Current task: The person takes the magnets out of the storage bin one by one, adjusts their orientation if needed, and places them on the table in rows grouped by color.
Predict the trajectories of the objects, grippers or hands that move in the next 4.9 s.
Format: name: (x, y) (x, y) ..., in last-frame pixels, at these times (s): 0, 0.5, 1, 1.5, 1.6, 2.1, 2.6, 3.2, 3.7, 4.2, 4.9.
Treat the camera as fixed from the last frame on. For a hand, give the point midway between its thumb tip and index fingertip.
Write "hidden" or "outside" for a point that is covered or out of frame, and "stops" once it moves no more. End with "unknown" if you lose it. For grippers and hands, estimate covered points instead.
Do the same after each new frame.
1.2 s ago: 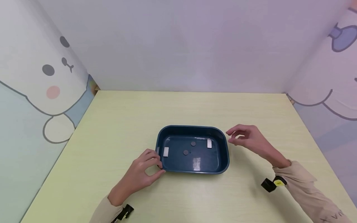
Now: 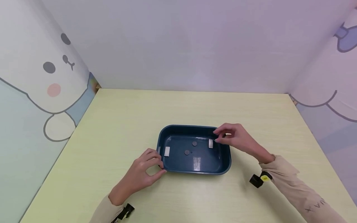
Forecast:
right hand: (217, 138) (212, 140) (207, 141) (203, 141) (202, 141) (199, 142) (196, 144) (194, 145) (194, 147) stops

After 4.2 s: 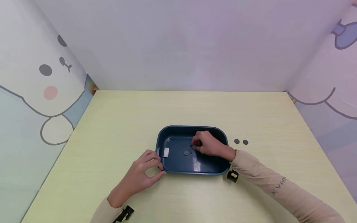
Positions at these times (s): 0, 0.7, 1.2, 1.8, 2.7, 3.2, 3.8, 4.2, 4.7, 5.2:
dark gray round magnet: (194, 146) (193, 147) (194, 147) (197, 145) (206, 145) (209, 144) (215, 144) (221, 144) (231, 144) (240, 142)
right hand: (193, 148) (194, 149) (194, 149) (198, 147) (206, 147) (211, 148) (217, 147) (222, 147) (232, 146) (242, 144)

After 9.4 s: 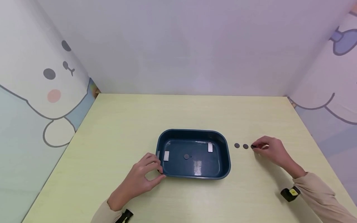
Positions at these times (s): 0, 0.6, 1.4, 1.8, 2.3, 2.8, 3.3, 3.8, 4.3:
right hand: (257, 149) (255, 144) (245, 143) (239, 143) (226, 141) (216, 144) (208, 148) (200, 151) (192, 153)

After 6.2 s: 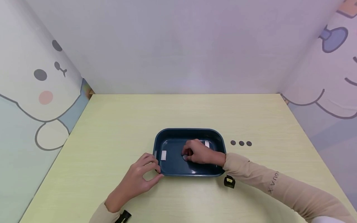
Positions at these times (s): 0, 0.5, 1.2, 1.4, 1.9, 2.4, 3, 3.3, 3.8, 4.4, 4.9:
dark gray round magnet: (185, 157) (185, 157) (187, 160) (188, 159) (192, 155) (199, 153) (209, 151) (213, 151) (222, 148) (227, 147) (233, 147)
right hand: (183, 158) (184, 160) (186, 162) (187, 161) (192, 157) (198, 156) (210, 154) (213, 154) (223, 152) (229, 150) (234, 149)

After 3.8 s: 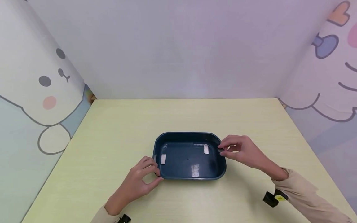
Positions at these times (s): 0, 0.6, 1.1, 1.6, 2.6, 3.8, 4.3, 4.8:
dark gray round magnet: (220, 150) (225, 149) (230, 148) (237, 147) (248, 145) (255, 145) stops
right hand: (222, 154) (227, 152) (232, 151) (239, 150) (250, 147) (258, 148) stops

